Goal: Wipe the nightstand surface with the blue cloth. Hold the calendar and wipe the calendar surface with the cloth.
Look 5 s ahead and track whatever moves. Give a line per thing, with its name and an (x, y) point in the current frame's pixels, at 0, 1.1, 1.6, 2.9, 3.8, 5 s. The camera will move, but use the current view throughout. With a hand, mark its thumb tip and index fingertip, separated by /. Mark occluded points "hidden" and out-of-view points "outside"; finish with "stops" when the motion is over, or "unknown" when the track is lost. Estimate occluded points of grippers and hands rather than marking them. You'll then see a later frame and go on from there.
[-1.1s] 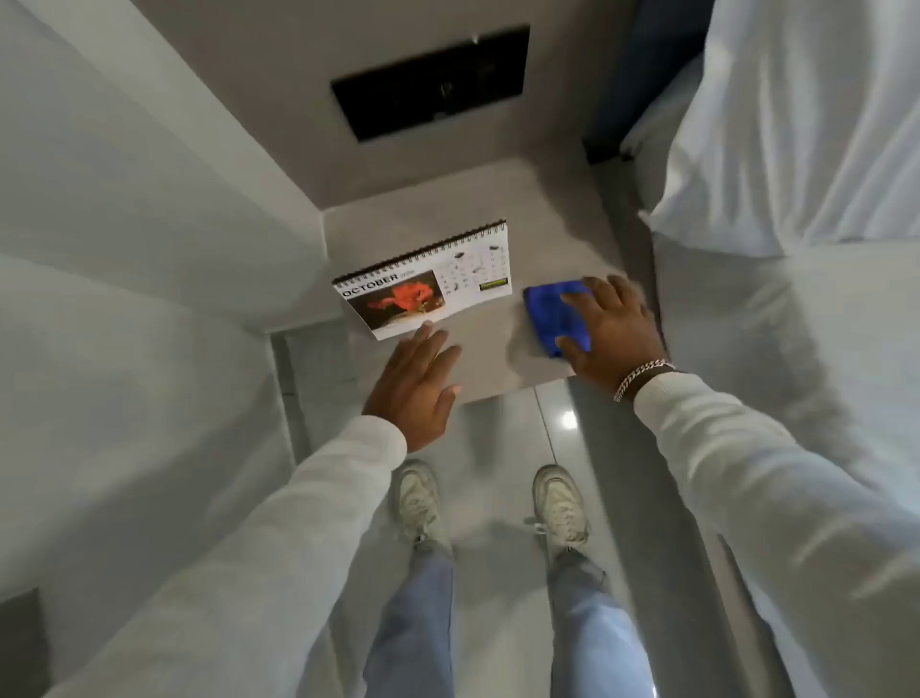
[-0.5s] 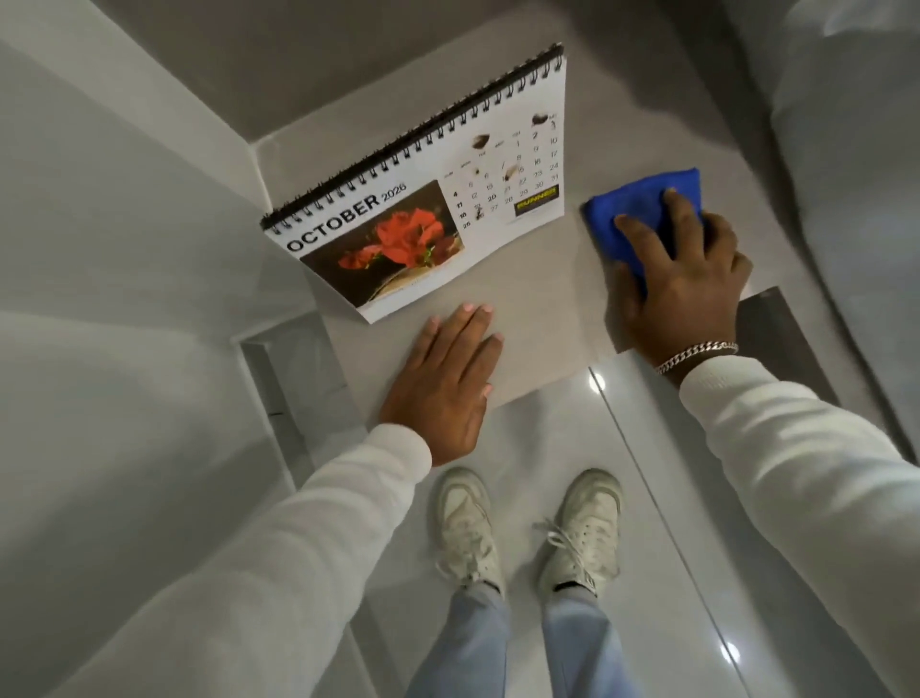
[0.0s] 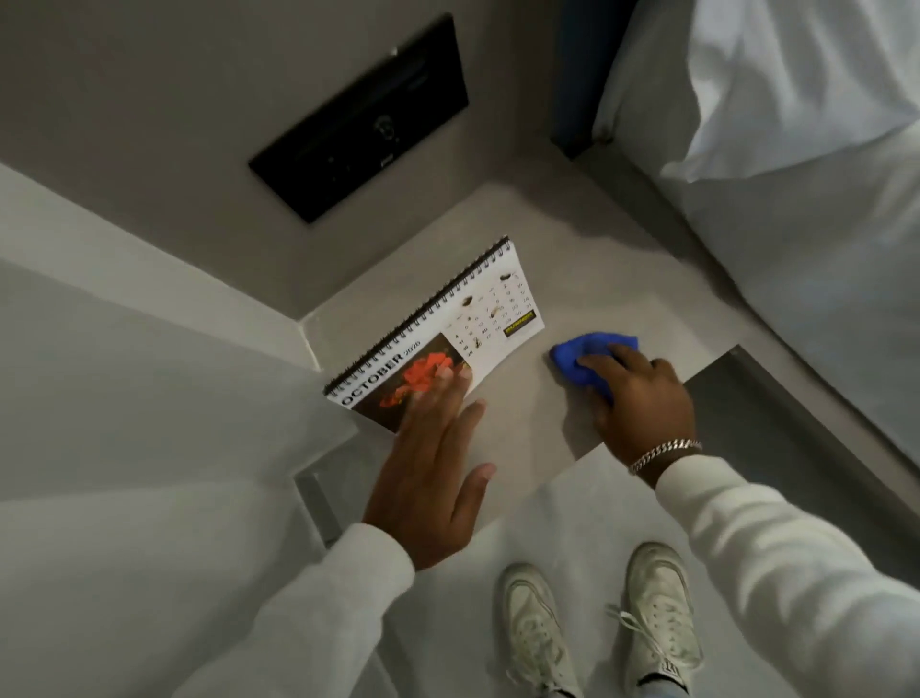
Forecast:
blue cloth: (594, 361) (513, 334) (471, 370) (514, 306) (476, 335) (577, 271)
left hand: (489, 462)/(480, 398) (455, 382)/(453, 273) stops
right hand: (600, 392)/(588, 359) (491, 350)/(519, 313) (441, 384)/(472, 345) (484, 319)/(522, 282) (441, 357)/(475, 312) (571, 304)/(581, 246)

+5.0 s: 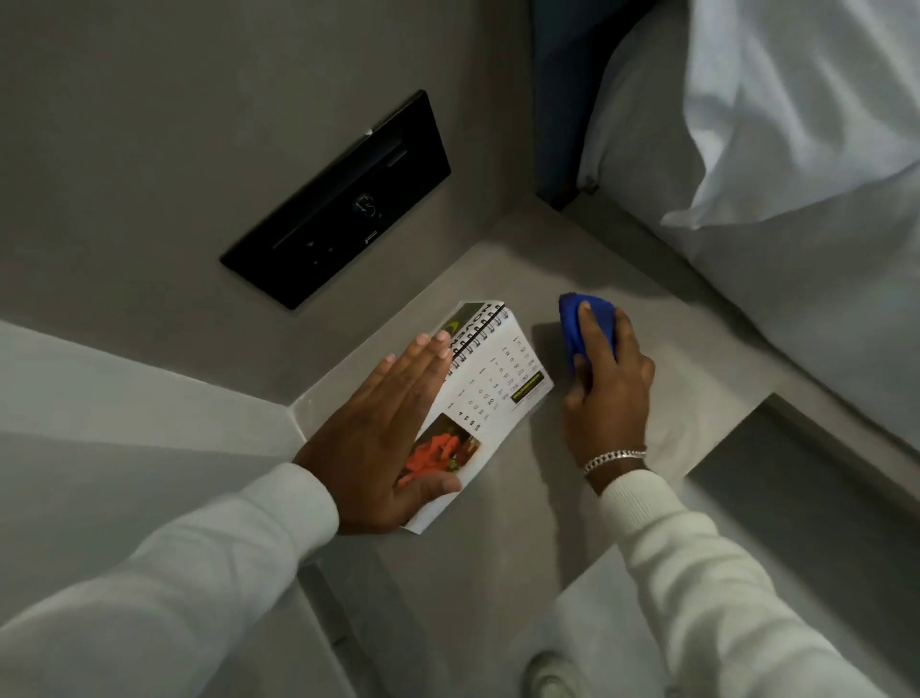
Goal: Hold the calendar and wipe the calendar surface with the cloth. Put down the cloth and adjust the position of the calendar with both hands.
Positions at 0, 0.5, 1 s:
blue cloth: (588, 334) (642, 378) (651, 387)
spiral-bound desk calendar: (463, 410) (452, 415) (449, 429)
left hand: (465, 476)/(450, 354) (463, 460)/(439, 354) (296, 509)/(300, 500)
right hand: (584, 367)/(588, 305) (605, 437)/(604, 366) (549, 350)/(533, 303)

